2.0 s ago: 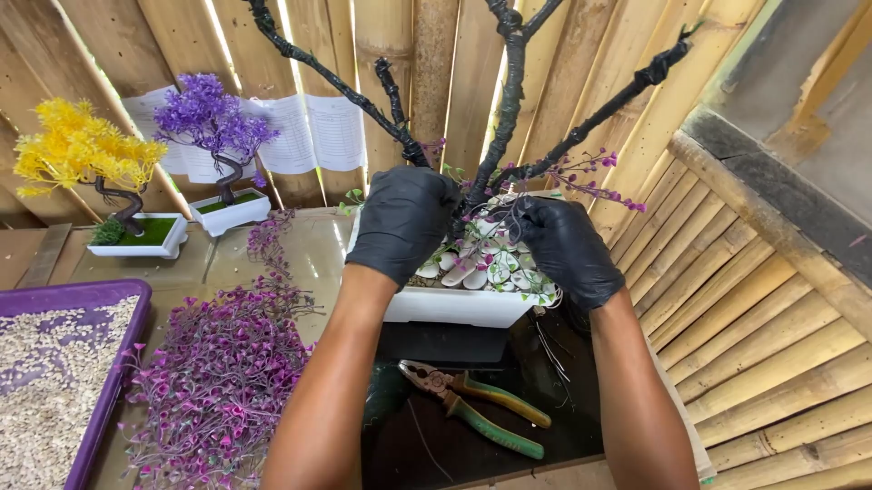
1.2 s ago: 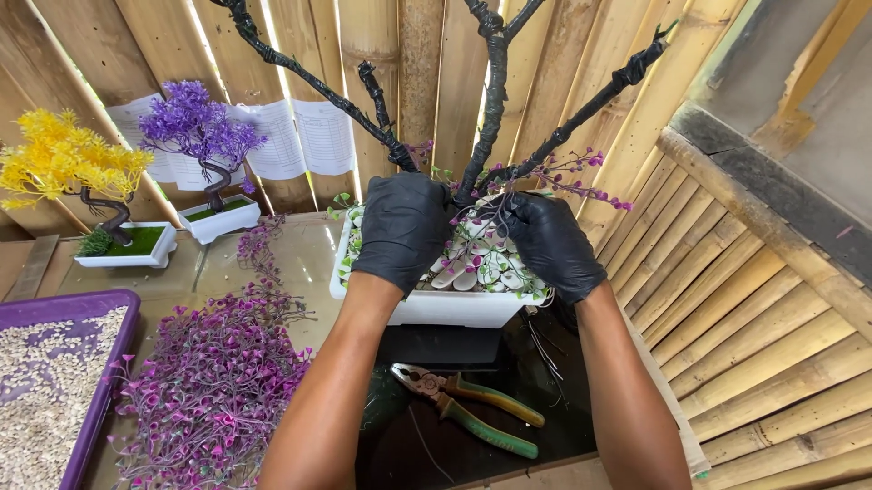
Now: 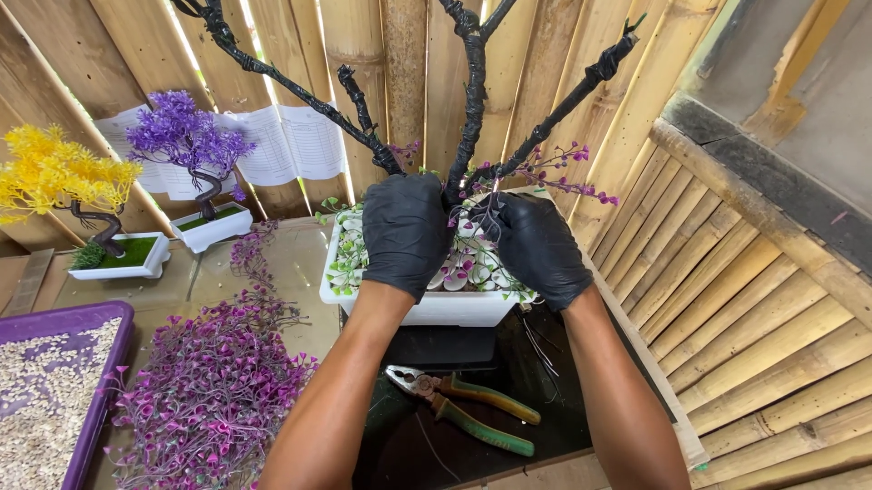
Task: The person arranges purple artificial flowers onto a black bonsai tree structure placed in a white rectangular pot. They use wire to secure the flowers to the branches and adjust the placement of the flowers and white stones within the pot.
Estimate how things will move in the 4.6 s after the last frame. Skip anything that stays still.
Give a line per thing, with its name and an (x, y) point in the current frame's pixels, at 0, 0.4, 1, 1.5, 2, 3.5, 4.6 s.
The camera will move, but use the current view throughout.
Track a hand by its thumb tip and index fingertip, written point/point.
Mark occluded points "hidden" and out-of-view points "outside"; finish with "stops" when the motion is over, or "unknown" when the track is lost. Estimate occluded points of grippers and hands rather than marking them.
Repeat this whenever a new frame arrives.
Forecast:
left hand: (464, 213)/(442, 188) (465, 217)/(445, 194) (448, 228)/(433, 198) (443, 228)/(433, 207) (434, 219)/(426, 198) (449, 217)/(437, 196) (432, 202)/(430, 208)
right hand: (489, 221)/(489, 231) (474, 226)/(476, 233) (473, 222)/(486, 222) (481, 222)/(493, 225) (484, 221)/(495, 228) (449, 218)/(453, 216) (448, 211)/(458, 203)

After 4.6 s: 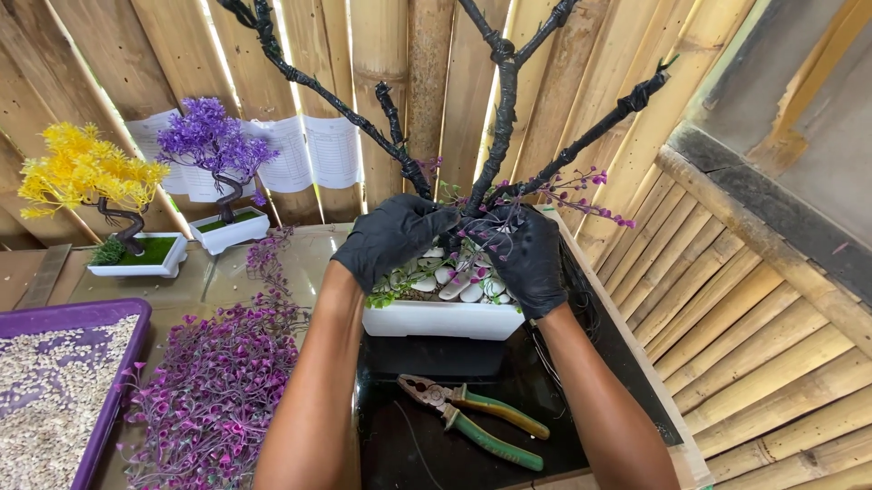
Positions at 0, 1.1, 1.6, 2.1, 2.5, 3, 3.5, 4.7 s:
left hand: (453, 213)/(449, 219) (450, 218)/(450, 224) (454, 210)/(452, 219) (455, 208)/(455, 215) (448, 210)/(449, 216) (447, 208)/(440, 210) (454, 214)/(448, 212) (446, 233)/(452, 204)
right hand: (467, 222)/(477, 215) (463, 220)/(468, 207) (452, 221)/(463, 215) (454, 225)/(461, 216) (455, 223)/(459, 210) (453, 228)/(457, 211) (455, 228)/(460, 214) (448, 228)/(456, 213)

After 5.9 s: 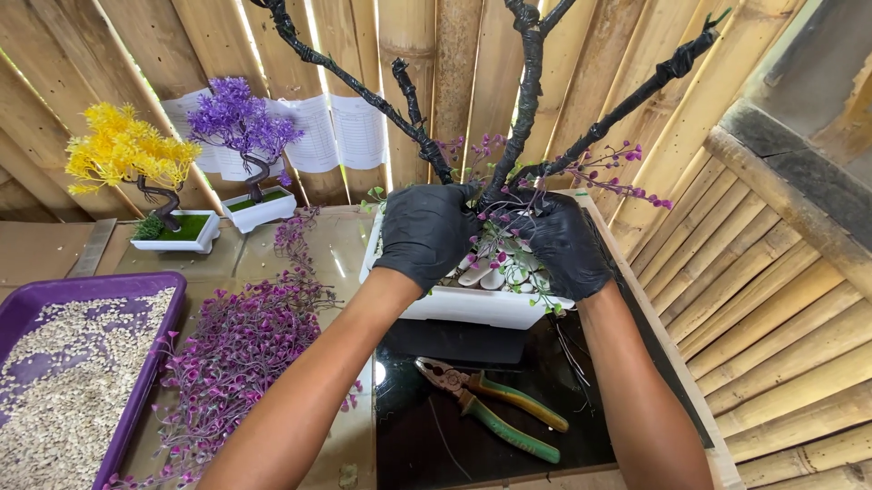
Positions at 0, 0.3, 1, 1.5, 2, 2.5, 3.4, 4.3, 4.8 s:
left hand: (478, 216)/(474, 186) (480, 221)/(479, 194) (476, 216)/(482, 197) (471, 213)/(478, 194) (472, 217)/(479, 200) (479, 223)/(483, 199) (477, 198)/(483, 209) (498, 212)/(489, 198) (492, 202)/(489, 195)
right hand: (468, 222)/(478, 202) (468, 221)/(479, 201) (473, 215)/(485, 195) (478, 217)/(485, 199) (515, 199)/(509, 189) (481, 218)/(491, 193) (483, 211)/(491, 197) (487, 212)/(492, 192) (498, 219)/(506, 208)

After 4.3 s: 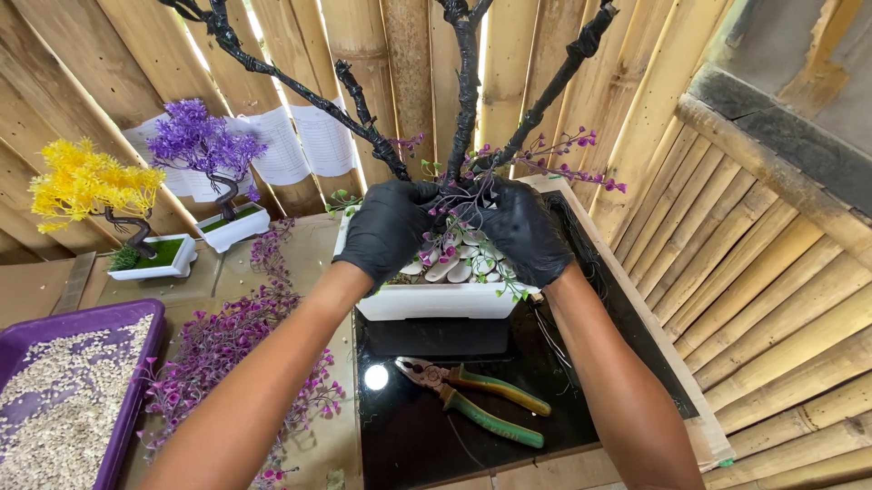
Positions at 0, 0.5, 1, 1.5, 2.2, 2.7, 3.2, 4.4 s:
purple artificial flower sprig: (454, 218) (453, 217) (451, 221) (454, 220) (457, 220) (459, 217) (459, 219) (453, 239)
left hand: (456, 204)/(448, 191) (447, 195)/(446, 188) (431, 221)/(434, 207) (440, 228)/(441, 207) (426, 221)/(430, 193) (430, 206)/(434, 195) (433, 207)/(435, 192) (252, 349)/(255, 344)
right hand: (437, 206)/(441, 185) (453, 211)/(461, 199) (444, 210)/(449, 204) (439, 213)/(445, 195) (455, 216)/(467, 195) (464, 211)/(473, 193) (466, 212)/(471, 196) (396, 413)/(403, 404)

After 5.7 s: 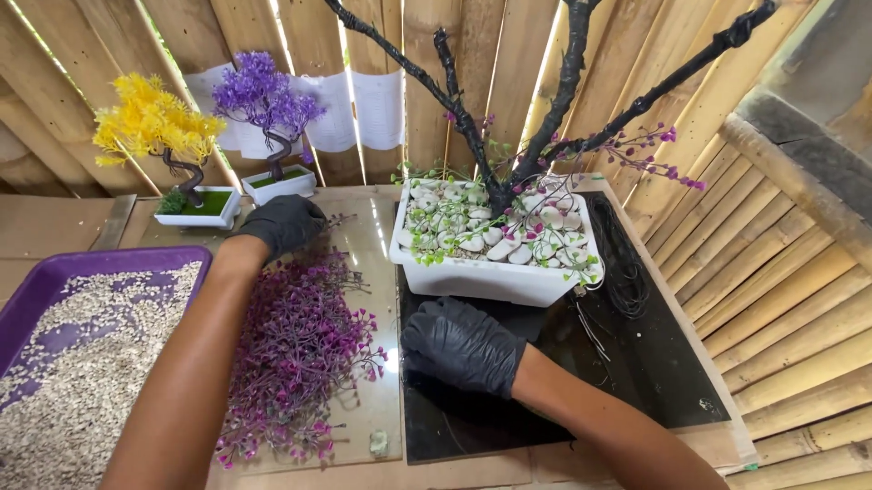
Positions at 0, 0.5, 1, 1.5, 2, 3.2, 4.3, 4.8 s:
purple artificial flower sprig: (324, 225) (334, 278) (384, 314) (370, 307) hidden (439, 388) (594, 280) (553, 321)
left hand: (327, 225)/(320, 218) (302, 251)/(327, 244) (410, 354)/(394, 281) (382, 331)/(384, 277) (372, 348)/(349, 262) (425, 374)/(415, 383) (426, 137)/(416, 151) (389, 126)/(414, 145)
right hand: (399, 361)/(416, 348) (414, 312)/(411, 270) (414, 281)/(409, 278) (428, 286)/(424, 278) (450, 281)/(464, 311) (434, 372)/(421, 344) (573, 231)/(585, 209) (533, 308)/(528, 294)

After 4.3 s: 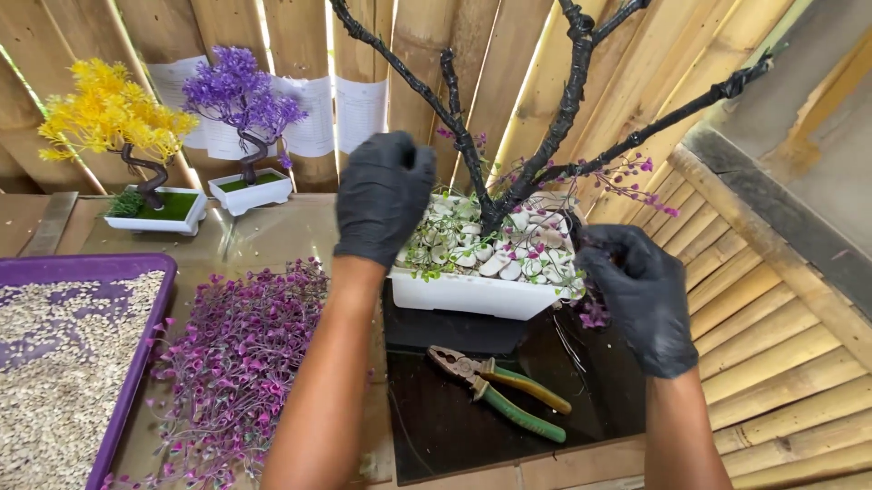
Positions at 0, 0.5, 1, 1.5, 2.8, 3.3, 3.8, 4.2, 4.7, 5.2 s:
purple artificial flower sprig: (593, 297) (552, 334) (572, 310) (562, 234) (551, 221) (553, 241) (544, 252) (537, 248) stops
left hand: (428, 150)/(417, 164) (384, 135)/(405, 155) (360, 186)/(377, 156) (498, 189)/(498, 175) (520, 215)/(502, 185) (517, 210)/(500, 177) (512, 205)/(505, 173) (526, 203)/(529, 190) (510, 208)/(514, 176) (524, 211)/(513, 181)
right hand: (571, 250)/(582, 229) (531, 321)/(527, 308) (558, 288)/(555, 286) (540, 228)/(543, 221) (522, 209)/(526, 201) (521, 248)/(539, 208) (562, 251)/(557, 236) (521, 246)/(548, 221) (540, 251)/(559, 223) (570, 244)/(593, 218)

